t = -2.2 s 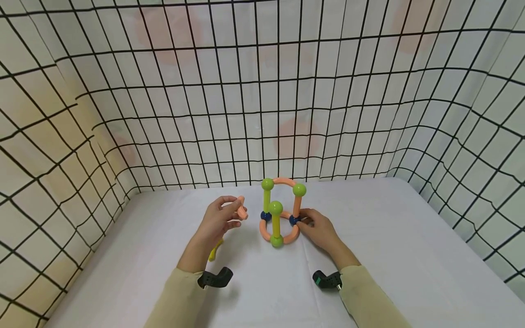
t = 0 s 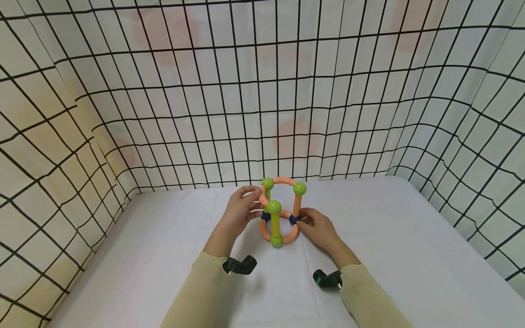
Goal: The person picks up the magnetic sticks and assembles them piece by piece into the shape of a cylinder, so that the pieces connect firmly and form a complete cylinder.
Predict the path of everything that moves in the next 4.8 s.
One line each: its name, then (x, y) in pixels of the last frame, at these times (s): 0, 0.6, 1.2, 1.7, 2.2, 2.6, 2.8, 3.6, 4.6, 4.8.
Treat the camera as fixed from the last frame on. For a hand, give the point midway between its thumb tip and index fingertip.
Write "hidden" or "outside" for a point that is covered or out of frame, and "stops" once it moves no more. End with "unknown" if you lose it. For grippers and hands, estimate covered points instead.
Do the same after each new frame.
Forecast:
pink curved magnetic stick: (262, 198) (262, 198) (261, 196) (261, 196) (261, 196) (261, 196) (261, 196) (261, 195) (260, 188) (260, 187)
left hand: (264, 189) (264, 190) (259, 201) (260, 217) (274, 227) (279, 231) (281, 233) (284, 236) (275, 230) (273, 229)

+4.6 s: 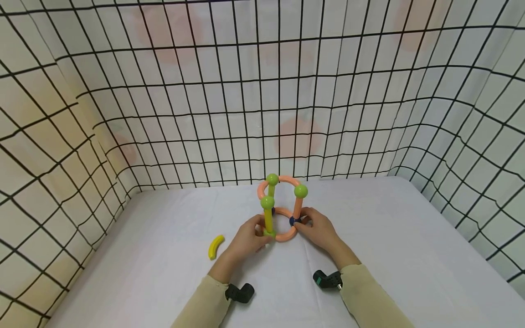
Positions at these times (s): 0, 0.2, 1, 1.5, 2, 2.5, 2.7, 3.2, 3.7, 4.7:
pink curved magnetic stick: (261, 188) (261, 187) (263, 182) (265, 180) (267, 179) stops
left hand: (276, 229) (274, 228) (268, 224) (265, 222) (261, 220) (259, 219) (258, 219) (250, 209) (232, 221) (221, 244)
right hand: (298, 218) (298, 218) (296, 220) (294, 222) (291, 224) stops

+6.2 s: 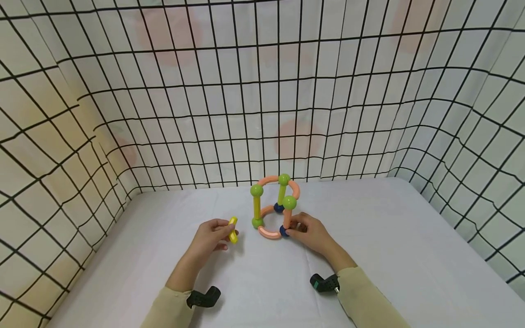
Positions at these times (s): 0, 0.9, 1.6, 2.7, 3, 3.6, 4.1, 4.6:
yellow curved magnetic stick: (232, 230) (255, 215) (266, 206) (269, 203) stops
left hand: (238, 226) (260, 211) (271, 200) (272, 197) (268, 199) (258, 202) (255, 210) (260, 214)

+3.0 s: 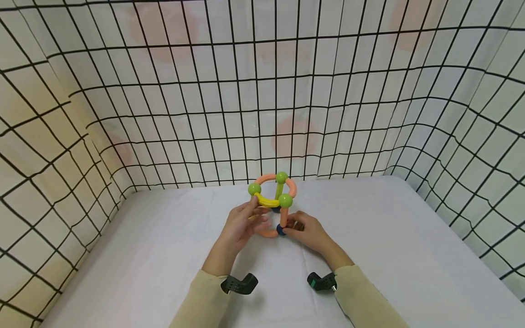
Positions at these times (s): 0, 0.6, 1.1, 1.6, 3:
left hand: (266, 198) (255, 201) (252, 209) (258, 213) (265, 220)

